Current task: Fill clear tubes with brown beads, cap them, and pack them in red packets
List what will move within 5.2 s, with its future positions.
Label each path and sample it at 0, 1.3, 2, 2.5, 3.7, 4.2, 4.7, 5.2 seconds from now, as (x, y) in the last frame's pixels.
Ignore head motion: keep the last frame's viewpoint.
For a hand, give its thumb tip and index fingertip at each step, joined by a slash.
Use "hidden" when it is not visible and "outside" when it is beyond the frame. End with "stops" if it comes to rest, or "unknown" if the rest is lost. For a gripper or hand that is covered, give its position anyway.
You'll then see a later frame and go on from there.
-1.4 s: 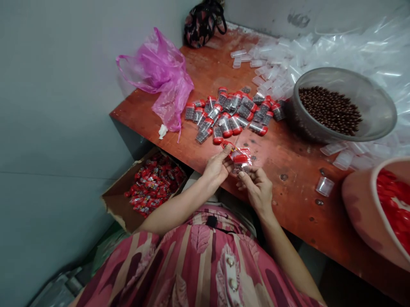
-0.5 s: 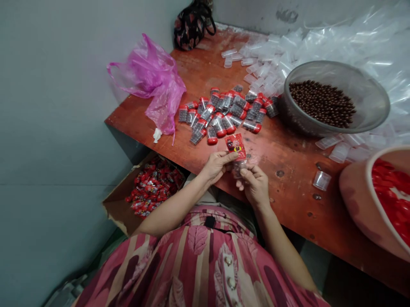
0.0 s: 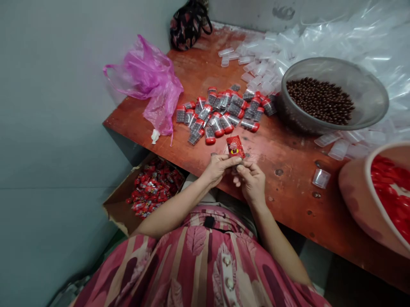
red printed packet: hidden (238, 155) (237, 153) (224, 150) (228, 156) (224, 153) (229, 148) (233, 150)
red-capped tube of beads: (250, 125) (250, 125) (250, 125) (246, 124) (240, 144) (249, 146) (235, 164) (237, 164)
left hand: (243, 158)/(240, 163) (239, 161)/(238, 150) (239, 154)/(240, 153) (228, 149)/(225, 156) (231, 155)/(229, 161) (225, 149)/(222, 155) (228, 149)/(228, 153) (239, 156)/(238, 158)
right hand: (238, 165)/(240, 166) (252, 163)/(253, 165) (242, 151)/(245, 145) (244, 122)/(248, 123) (233, 152)/(237, 144) (246, 150)/(246, 152) (234, 168)/(235, 169) (235, 168)/(237, 167)

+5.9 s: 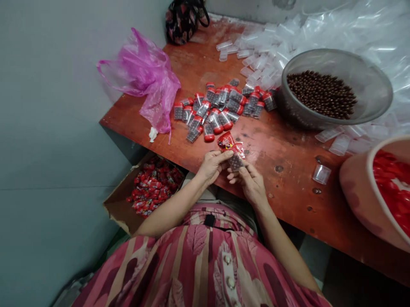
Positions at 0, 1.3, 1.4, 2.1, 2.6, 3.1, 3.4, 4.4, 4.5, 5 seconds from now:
red printed packet: (228, 146) (230, 155) (230, 156) (223, 157) (179, 169) hidden hidden hidden hidden hidden
red-capped tube of beads: (235, 160) (232, 166) (232, 167) (226, 168) (187, 174) hidden hidden hidden hidden hidden
red printed packet: (240, 151) (240, 151) (240, 151) (240, 151) (240, 151) (240, 151) (240, 151) (207, 150) stops
red-capped tube of beads: (225, 121) (225, 121) (225, 121) (225, 121) (225, 121) (225, 121) (225, 121) (215, 123) (216, 122) (230, 149)
left hand: (236, 153)/(233, 158) (238, 163)/(233, 171) (237, 164)/(232, 173) (229, 166)/(225, 173) (184, 174)/(193, 173) (236, 160)/(235, 148) (237, 155)/(239, 150) (208, 148)/(207, 153) (205, 146)/(205, 151) (206, 144)/(208, 148)
right hand: (240, 166)/(236, 163) (235, 172)/(237, 171) (235, 172)/(238, 170) (227, 173)/(235, 171) (207, 182)/(217, 174) (244, 165)/(247, 170) (248, 159)/(250, 162) (228, 124)/(219, 122) (227, 124)/(220, 123) (227, 145)/(230, 139)

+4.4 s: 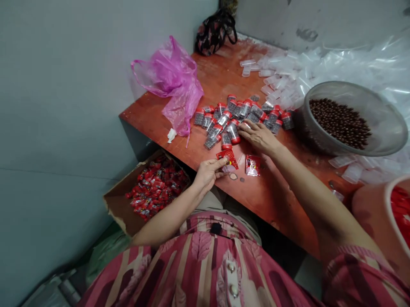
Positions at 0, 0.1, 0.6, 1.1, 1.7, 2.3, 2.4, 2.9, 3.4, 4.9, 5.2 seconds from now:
red printed packet: (227, 159) (225, 156) (226, 158) (235, 166) (231, 156) (240, 161) (241, 161) (247, 162) (247, 158) (240, 168) (197, 170)
red-capped tube of beads: (233, 134) (234, 133) (251, 162) (250, 164) (246, 176) (247, 175) (248, 175) (250, 179) (249, 175) (243, 179) (200, 177)
left hand: (229, 158)/(227, 162) (226, 156)/(224, 160) (229, 154)/(228, 158) (240, 166)/(237, 169) (232, 154)/(232, 159) (244, 159)/(241, 164) (246, 160)/(243, 163) (252, 166)/(247, 170) (255, 166)/(249, 169) (248, 177)/(244, 183) (195, 176)/(208, 176)
right hand: (246, 136)/(237, 133) (246, 137)/(238, 134) (250, 157)/(252, 152) (245, 160)/(247, 152) (243, 183)/(245, 176) (245, 179)/(247, 177) (246, 178)/(247, 176) (249, 177)/(248, 177) (248, 174)/(247, 174) (240, 181)/(248, 178) (237, 183)/(242, 177)

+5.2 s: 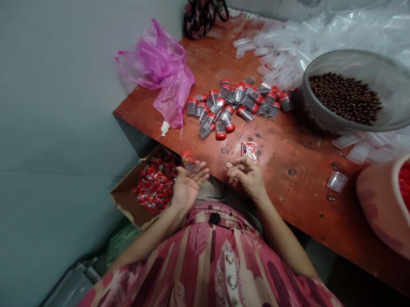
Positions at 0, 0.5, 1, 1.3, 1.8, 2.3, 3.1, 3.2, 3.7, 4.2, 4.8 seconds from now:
red printed packet: (249, 152) (249, 152) (249, 152) (248, 150) (220, 146) (215, 144) (234, 139) (237, 140) (238, 145) (241, 156) (235, 142)
red-capped tube of beads: (228, 122) (228, 122) (228, 122) (228, 122) (236, 125) (243, 127) (238, 156) (239, 155) (242, 161) (238, 171) (238, 158)
left hand: (186, 166)/(201, 166) (251, 156)/(251, 146) (251, 153)/(255, 151) (249, 156)/(249, 149) (221, 148)/(221, 153) (213, 142)/(213, 148) (235, 143)/(233, 148) (238, 146)/(237, 148) (245, 152)/(241, 157) (245, 165)/(240, 169) (237, 148)/(237, 152)
right hand: (229, 170)/(236, 164) (262, 161)/(262, 165) (262, 152)/(264, 151) (252, 150)/(258, 142) (229, 128)/(219, 123) (241, 134)/(245, 130) (235, 164)/(240, 162) (236, 164)/(241, 162) (240, 163)/(244, 163) (247, 155)/(251, 144) (240, 165)/(244, 160)

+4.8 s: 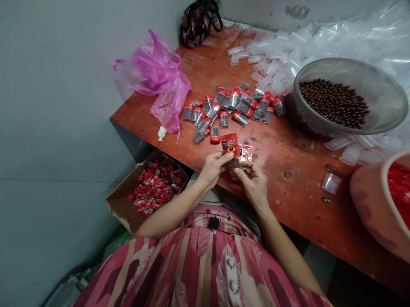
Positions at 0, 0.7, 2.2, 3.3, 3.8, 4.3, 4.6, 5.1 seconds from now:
red printed packet: (245, 154) (245, 154) (245, 154) (220, 145) (226, 142) (242, 146) (245, 149) (238, 150)
red-capped tube of beads: (279, 107) (279, 107) (279, 107) (270, 118) (239, 161) (246, 161) (247, 166) (241, 164)
left hand: (233, 153)/(233, 156) (243, 156)/(238, 157) (246, 156)/(249, 154) (224, 142)/(223, 148) (228, 141)/(228, 146) (248, 154)/(244, 157) (252, 157)/(247, 162) (247, 158)/(242, 166)
right hand: (236, 169)/(240, 164) (238, 169)/(243, 168) (257, 156)/(260, 155) (269, 118)/(270, 120) (239, 166)/(239, 161) (246, 168)/(247, 164) (250, 167)/(248, 167) (246, 165)/(244, 165)

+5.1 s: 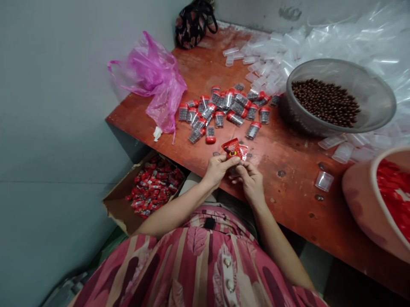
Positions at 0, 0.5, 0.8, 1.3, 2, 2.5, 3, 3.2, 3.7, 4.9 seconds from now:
red printed packet: (232, 149) (241, 162) (229, 147) (234, 152) hidden hidden hidden hidden hidden hidden
red printed packet: (243, 153) (243, 153) (243, 153) (243, 153) (243, 153) (243, 153) (246, 154) (239, 153) (224, 148) (239, 145)
red-capped tube of beads: (253, 130) (253, 130) (253, 130) (253, 130) (253, 130) (253, 130) (253, 130) (253, 130) (251, 130) (242, 165)
left hand: (240, 157)/(237, 165) (244, 172)/(236, 177) (235, 152)/(234, 158) (241, 159)/(237, 166) (182, 169)/(191, 168) (240, 155)/(241, 149) (244, 156)/(244, 148) (244, 155)/(240, 161) (227, 144)/(226, 150) (244, 153)/(242, 158)
right hand: (240, 164)/(238, 165) (253, 147)/(250, 149) (236, 171)/(241, 163) (237, 170)/(240, 169) (251, 137)/(249, 137) (257, 154)/(254, 151) (248, 149)/(251, 143) (244, 147)/(246, 143) (248, 132)/(252, 135) (243, 165)/(244, 164)

